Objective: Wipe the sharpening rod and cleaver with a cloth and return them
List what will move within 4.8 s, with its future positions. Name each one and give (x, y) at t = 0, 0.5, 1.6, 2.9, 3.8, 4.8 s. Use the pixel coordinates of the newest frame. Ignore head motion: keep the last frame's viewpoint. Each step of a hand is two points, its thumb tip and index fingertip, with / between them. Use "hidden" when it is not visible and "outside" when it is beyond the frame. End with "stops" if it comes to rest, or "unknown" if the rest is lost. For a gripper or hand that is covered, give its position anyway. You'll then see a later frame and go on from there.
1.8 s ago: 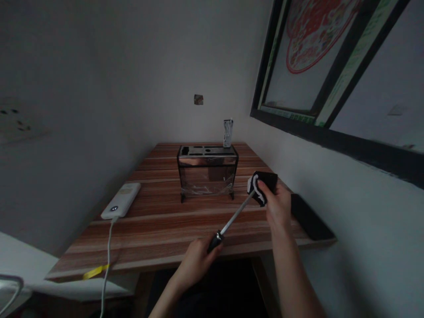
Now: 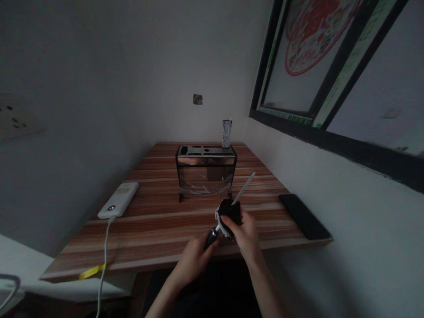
sharpening rod with black handle: (232, 206) (230, 216) (228, 213) (230, 214) (227, 214) (231, 207)
black cloth with white trim: (228, 216) (253, 188) (231, 209) (245, 196) (241, 197) (226, 217)
left hand: (217, 241)/(219, 241) (216, 243)/(218, 244) (216, 242)/(216, 248) (217, 242)/(217, 245) (216, 242)/(215, 250) (217, 240)/(219, 242)
right hand: (222, 216)/(224, 209) (249, 185)/(250, 184) (224, 212)/(225, 209) (240, 196)/(241, 193) (238, 195)/(238, 192) (221, 219)/(222, 211)

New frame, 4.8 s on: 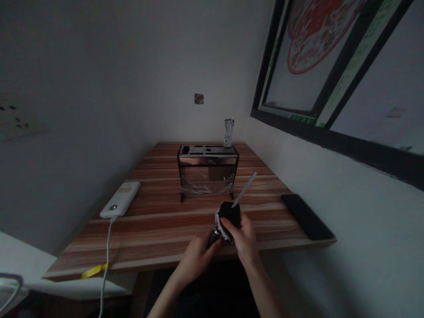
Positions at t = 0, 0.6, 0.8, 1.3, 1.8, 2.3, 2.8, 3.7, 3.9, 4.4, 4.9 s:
sharpening rod with black handle: (233, 207) (234, 216) (236, 218) (238, 218) (233, 204) (232, 211) (233, 219) (236, 218) (229, 221) (232, 213) (228, 224)
black cloth with white trim: (228, 217) (254, 194) (266, 188) (267, 188) (228, 215) (225, 223) (245, 206) (257, 195) (239, 210) (226, 225) (237, 213)
right hand: (223, 219)/(224, 211) (250, 191)/(250, 188) (262, 185)/(263, 181) (268, 183)/(267, 182) (221, 218)/(223, 210) (218, 225)/(221, 217) (240, 206)/(240, 203) (255, 192)/(255, 190) (233, 211)/(233, 208) (219, 228)/(222, 217) (233, 214)/(233, 210)

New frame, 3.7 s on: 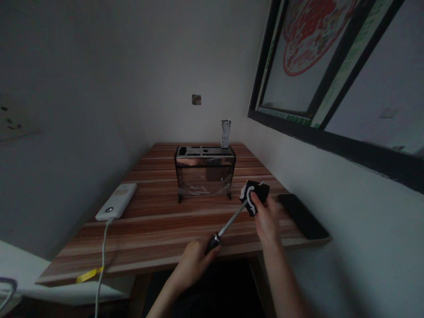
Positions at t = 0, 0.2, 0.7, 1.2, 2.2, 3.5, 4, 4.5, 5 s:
sharpening rod with black handle: (233, 218) (227, 222) (230, 214) (225, 225) (230, 218) (231, 222) (237, 220) (235, 216) (209, 185)
black cloth with white trim: (254, 195) (237, 211) (223, 225) (234, 214) (243, 204) (242, 210) (267, 191) (279, 188) (245, 206)
left hand: (217, 247)/(218, 247) (217, 244)/(218, 243) (214, 246)/(218, 237) (217, 244)/(219, 244) (217, 245)/(218, 245) (218, 247)/(219, 245) (218, 249)/(219, 246) (217, 247)/(219, 244) (198, 217)/(199, 217)
right hand: (252, 193)/(252, 191) (231, 211)/(230, 209) (216, 229)/(219, 218) (230, 215)/(230, 211) (240, 202)/(240, 200) (237, 211)/(236, 207) (264, 189)/(264, 186) (281, 182)/(280, 180) (260, 199)/(246, 198)

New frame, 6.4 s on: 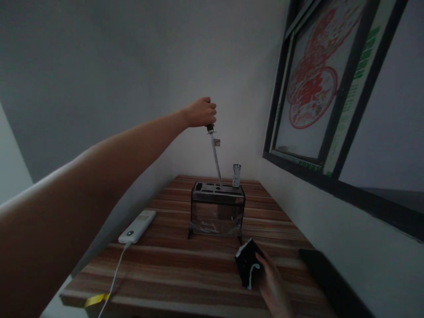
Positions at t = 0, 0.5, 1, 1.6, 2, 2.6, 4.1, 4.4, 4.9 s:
sharpening rod with black handle: (214, 148) (213, 152) (213, 154) (219, 158) (220, 171) (219, 183) (218, 186) stops
black cloth with white trim: (248, 262) (249, 262) (249, 263) (249, 262) (249, 263) (248, 262) (249, 263) (249, 264) (236, 259)
left hand: (211, 121)/(207, 122) (212, 126)/(208, 131) (210, 126)/(207, 130) (221, 132)/(217, 134) (225, 149)/(221, 152) (219, 173)/(217, 174) (225, 178)/(228, 179) (236, 205)/(239, 201) (219, 236)/(223, 247)
right hand: (257, 254)/(257, 245) (257, 254)/(257, 246) (258, 253)/(258, 246) (257, 253)/(257, 246) (257, 254)/(257, 246) (257, 253)/(257, 245) (257, 253)/(257, 246) (256, 254)/(256, 246) (246, 250)/(245, 241)

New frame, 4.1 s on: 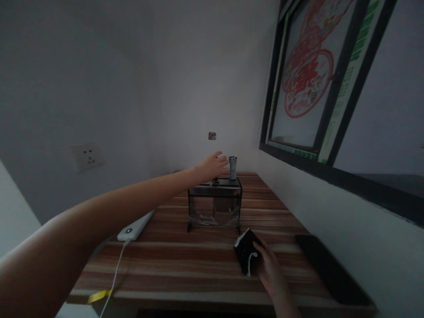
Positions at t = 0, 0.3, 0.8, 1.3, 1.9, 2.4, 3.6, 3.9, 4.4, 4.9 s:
black cloth with white trim: (247, 252) (247, 252) (235, 249) (219, 248) (218, 253) stops
steel cleaver with patterned handle: (233, 176) (233, 176) (233, 176) (233, 176) (233, 176) (228, 174) (232, 176) (228, 171) (241, 146) (259, 114)
left hand: (220, 171)/(224, 173) (232, 198)/(235, 194) (218, 229)/(221, 238) (218, 246)/(222, 231) (215, 241)/(217, 238) (216, 242)/(218, 239) (217, 244)/(219, 241) stops
right hand: (255, 242)/(255, 236) (254, 243)/(254, 235) (244, 240)/(242, 232) (222, 232)/(221, 228) (242, 177)/(235, 174) (228, 169)/(228, 171) (231, 169)/(233, 173) (233, 156)/(235, 161) (258, 121)/(259, 125) (276, 140)/(289, 139)

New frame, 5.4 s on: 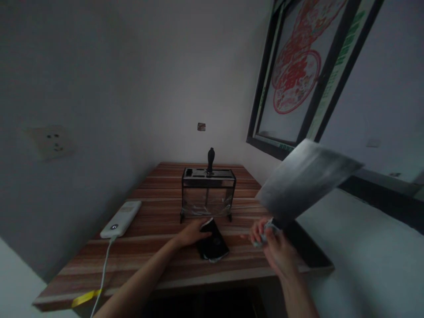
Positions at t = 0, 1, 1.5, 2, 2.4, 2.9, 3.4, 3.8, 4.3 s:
black cloth with white trim: (211, 242) (207, 235) (210, 243) (212, 239) (212, 239) (205, 213) (201, 191) (206, 201) (214, 229)
steel cleaver with patterned handle: (301, 186) (216, 225) (204, 216) (207, 213) (208, 212) (216, 226) (214, 226) (218, 228) (211, 207)
left hand: (211, 235)/(214, 225) (200, 252)/(214, 228) (203, 262)/(223, 241) (211, 260)/(228, 237) (215, 257)/(229, 237) (209, 231)/(220, 210) (208, 205)/(214, 186) (211, 218)/(219, 198) (218, 248)/(232, 226)
right hand: (270, 229)/(263, 236) (220, 269)/(224, 287) (224, 256)/(230, 271) (227, 252)/(224, 258) (226, 261)/(230, 267) (225, 261)/(226, 262) (225, 259)/(227, 260) (226, 257)/(229, 260) (226, 255)/(225, 263)

